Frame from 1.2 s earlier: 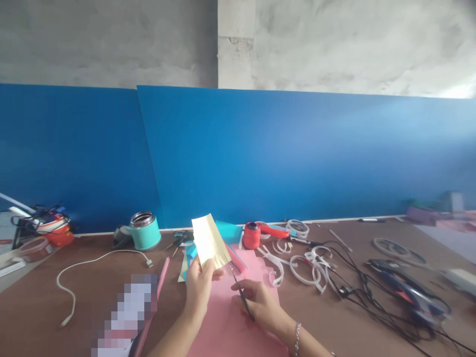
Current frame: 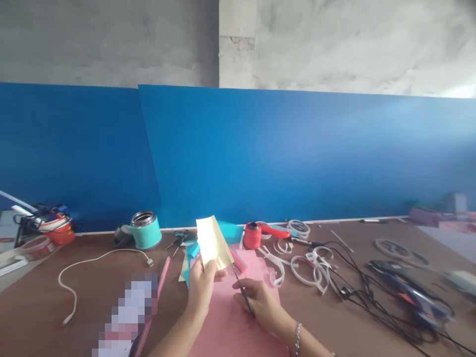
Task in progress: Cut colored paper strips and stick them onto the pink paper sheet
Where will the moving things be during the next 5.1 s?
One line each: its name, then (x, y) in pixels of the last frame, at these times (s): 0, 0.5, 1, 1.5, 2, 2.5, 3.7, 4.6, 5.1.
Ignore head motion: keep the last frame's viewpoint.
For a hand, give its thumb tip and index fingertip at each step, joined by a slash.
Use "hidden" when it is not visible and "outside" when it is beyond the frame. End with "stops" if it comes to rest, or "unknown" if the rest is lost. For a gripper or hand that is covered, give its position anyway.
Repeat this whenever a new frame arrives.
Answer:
left hand: (215, 261)/(217, 258) (215, 261)/(217, 257) (215, 261)/(217, 256) (215, 261)/(216, 254) (217, 263)/(218, 259) (218, 262)/(218, 258) (221, 265)/(222, 260) (223, 266)/(225, 263) (224, 267)/(226, 265)

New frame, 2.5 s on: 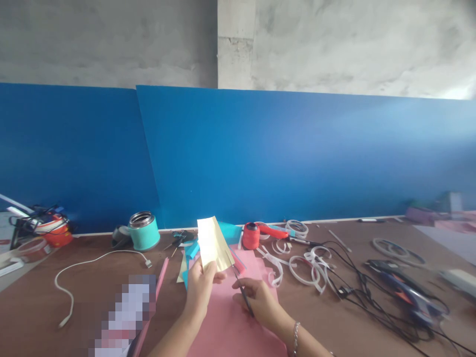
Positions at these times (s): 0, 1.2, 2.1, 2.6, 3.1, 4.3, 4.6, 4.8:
wide yellow paper strip: (214, 245) (218, 247) (221, 248) (221, 248) (221, 248) (223, 251) stops
left hand: (216, 263)/(217, 258) (219, 266)/(220, 261) (222, 266)/(223, 264) (223, 267)/(224, 266) (222, 267)/(224, 265) (226, 269)/(227, 265) stops

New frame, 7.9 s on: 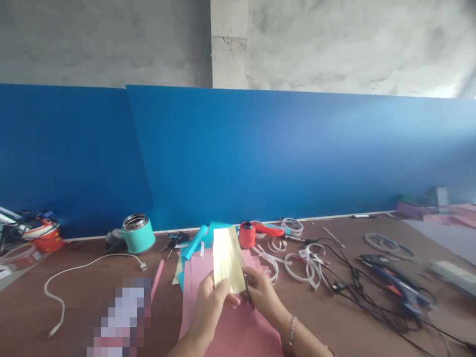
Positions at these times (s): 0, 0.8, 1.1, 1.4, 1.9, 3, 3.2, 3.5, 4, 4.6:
wide yellow paper strip: (228, 261) (228, 262) (230, 262) (231, 263) (230, 263) (232, 264) (232, 264) (234, 266) stops
left hand: (231, 280)/(234, 275) (232, 281)/(235, 277) (232, 281)/(237, 278) (233, 282)/(237, 279) (234, 282)/(239, 280) (235, 285)/(238, 283) (235, 285)/(238, 283) (235, 287)/(240, 286) stops
right hand: (243, 290)/(233, 277) (242, 288)/(233, 278) (241, 285)/(234, 277) (240, 283)/(233, 276) (241, 284)/(233, 276) (242, 283)/(234, 274) (241, 282)/(234, 274) stops

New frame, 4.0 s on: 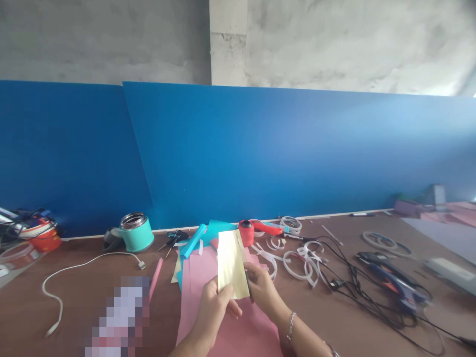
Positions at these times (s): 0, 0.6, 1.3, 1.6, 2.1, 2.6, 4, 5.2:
black-handled scissors: (246, 271) (247, 270) (249, 268) (249, 268) (249, 268) (250, 270) (252, 258) (258, 263)
wide yellow paper strip: (232, 264) (233, 266) (235, 268) (237, 269) (238, 270) (237, 271) (207, 237) (205, 237)
turquoise paper strip: (193, 242) (193, 242) (193, 242) (193, 242) (193, 242) (193, 242) (193, 242) (234, 286)
thin yellow paper offcut: hidden hidden hidden hidden hidden hidden (249, 276) (240, 259)
left hand: (234, 285)/(239, 284) (236, 287)/(241, 284) (237, 288)/(244, 287) (239, 286)/(246, 295) (241, 288)/(248, 297) (240, 289)/(247, 298) (187, 255)/(187, 244) (219, 282)/(221, 288)
right hand: (238, 278)/(234, 273) (240, 277)/(235, 270) (239, 273)/(234, 267) (240, 271)/(234, 264) (240, 270)/(234, 264) (240, 272)/(234, 266) (254, 270)/(249, 259) (251, 270)/(251, 255)

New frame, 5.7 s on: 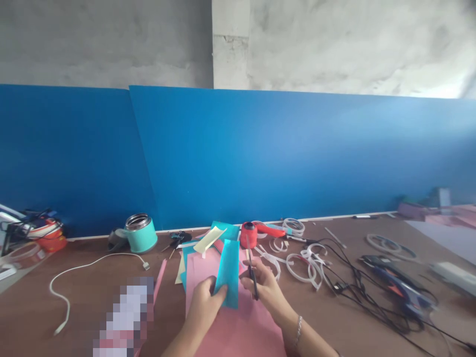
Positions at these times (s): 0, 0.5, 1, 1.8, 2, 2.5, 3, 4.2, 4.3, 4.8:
black-handled scissors: (252, 272) (250, 274) (244, 279) (236, 294) stops
turquoise paper strip: (228, 273) (229, 274) (214, 264) (196, 259) (196, 260) (199, 260) stops
left hand: (226, 285)/(224, 292) (230, 285)/(229, 296) (219, 276)/(219, 284) (210, 270)/(206, 277) stops
right hand: (242, 279)/(243, 265) (242, 283)/(242, 269) (235, 292)/(235, 277) (235, 309)/(229, 296) (233, 310)/(228, 298) stops

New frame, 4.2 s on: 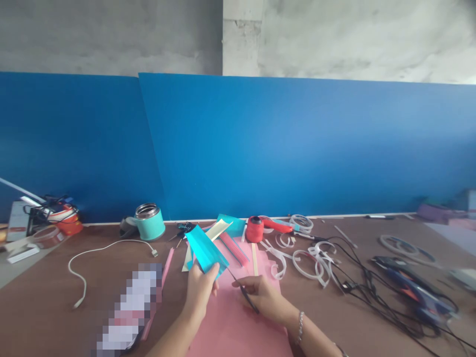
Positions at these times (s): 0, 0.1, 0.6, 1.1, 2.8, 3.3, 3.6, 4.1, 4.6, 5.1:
turquoise paper strip: (206, 252) (206, 252) (206, 252) (206, 251) (213, 253) (215, 254) (216, 254) (217, 255) (220, 257) (221, 257)
left hand: (219, 263)/(215, 266) (218, 263)/(215, 266) (218, 263)/(214, 266) (219, 264)/(215, 267) (225, 266)/(218, 271) (227, 268)/(222, 272) (227, 268)/(222, 272) (229, 270)/(225, 271) (232, 272)/(228, 277) (232, 274)/(228, 276)

